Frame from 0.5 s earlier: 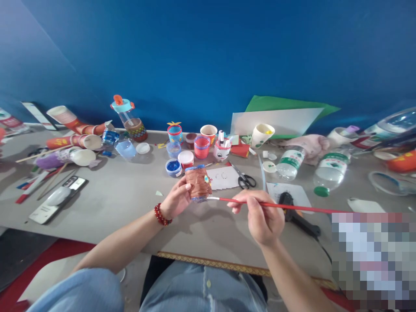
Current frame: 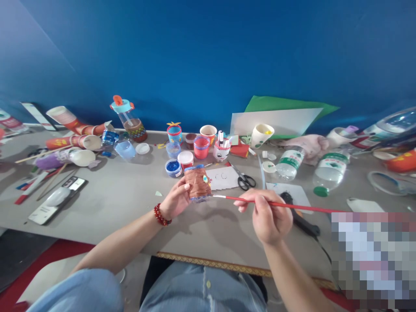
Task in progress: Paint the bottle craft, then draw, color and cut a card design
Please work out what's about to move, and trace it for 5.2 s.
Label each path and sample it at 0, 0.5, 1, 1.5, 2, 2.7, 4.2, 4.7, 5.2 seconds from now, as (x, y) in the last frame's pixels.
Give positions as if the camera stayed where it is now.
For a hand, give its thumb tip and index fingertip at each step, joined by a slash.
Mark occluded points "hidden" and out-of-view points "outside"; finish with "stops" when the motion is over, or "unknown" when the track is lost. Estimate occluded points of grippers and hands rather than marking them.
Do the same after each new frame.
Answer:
long red paintbrush: (282, 205) (283, 203) (285, 203) (285, 206) (280, 206) (283, 204) (242, 221) (233, 220) (270, 207)
right hand: (257, 196)/(246, 199) (261, 195)/(248, 198) (264, 195)/(252, 199) (265, 198)/(253, 201) (262, 197)/(250, 200) (263, 196)/(251, 199) (230, 204)/(219, 190) (224, 204)/(214, 189) (265, 204)/(252, 196)

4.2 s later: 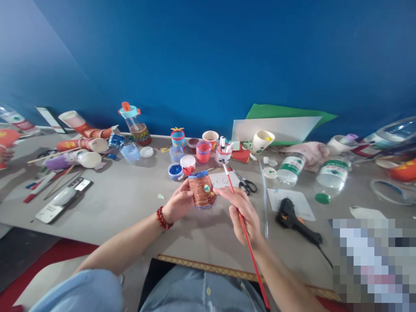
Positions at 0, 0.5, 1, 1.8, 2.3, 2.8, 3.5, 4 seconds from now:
long red paintbrush: (242, 224) (234, 222) (270, 211) (268, 212) (271, 211) (270, 210) (276, 209) (274, 209)
right hand: (231, 207)/(220, 193) (225, 207)/(215, 192) (265, 207)/(252, 200) (255, 206)/(246, 208) (257, 207)/(249, 207) (256, 207)/(248, 206) (263, 205)/(255, 205) (259, 204)/(251, 205)

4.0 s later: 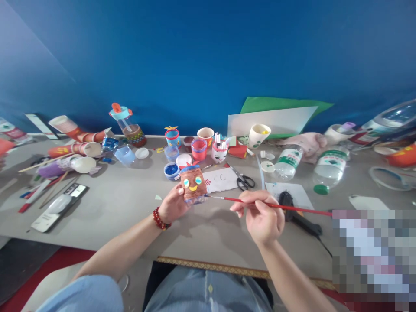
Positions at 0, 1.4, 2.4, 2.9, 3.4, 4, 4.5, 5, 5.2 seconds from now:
long red paintbrush: (270, 205) (274, 207) (265, 195) (270, 197) (274, 203) (268, 210) (267, 212) (268, 214) (273, 216)
right hand: (255, 201)/(247, 203) (256, 204)/(250, 205) (250, 194)/(244, 197) (253, 195)/(246, 196) (257, 203)/(252, 201) (244, 207)/(241, 207) (244, 209)/(240, 209) (245, 209)/(239, 210) (250, 210)/(245, 211)

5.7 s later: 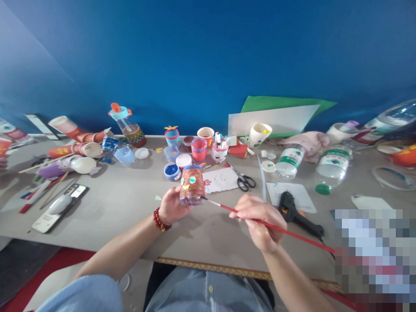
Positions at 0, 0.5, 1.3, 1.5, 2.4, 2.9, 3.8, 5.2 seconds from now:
long red paintbrush: (269, 225) (273, 229) (270, 243) (267, 255) (270, 246) (267, 241) (271, 235) (266, 224)
right hand: (247, 217)/(241, 219) (250, 220)/(241, 220) (247, 225)/(235, 226) (246, 232)/(233, 233) (252, 230)/(236, 228) (248, 226)/(234, 226) (249, 223)/(240, 219) (246, 215)/(238, 216)

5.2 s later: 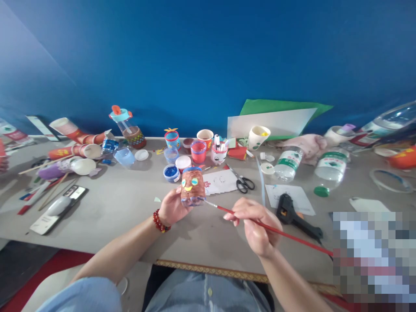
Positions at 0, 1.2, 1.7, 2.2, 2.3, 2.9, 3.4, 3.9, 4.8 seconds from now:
long red paintbrush: (264, 225) (266, 221) (272, 222) (263, 227) (261, 228) (273, 224) (268, 223) (275, 222) (269, 224)

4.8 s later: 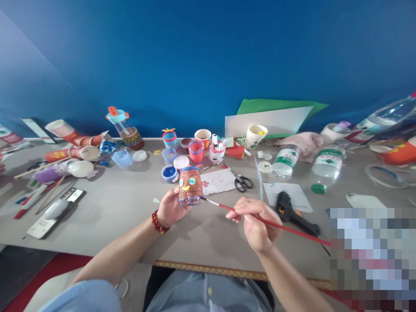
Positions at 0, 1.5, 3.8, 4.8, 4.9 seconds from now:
brown painted bottle craft with a face: (190, 186) (195, 189) (150, 161) (151, 152) (151, 152)
long red paintbrush: (266, 222) (271, 214) (258, 200) (262, 201) (262, 201)
left hand: (180, 188)/(190, 183) (191, 196)/(193, 178) (150, 165)/(146, 151) (151, 154)/(139, 140) (151, 154)/(140, 140)
right hand: (246, 213)/(239, 215) (262, 208)/(254, 206) (249, 196)/(243, 196) stops

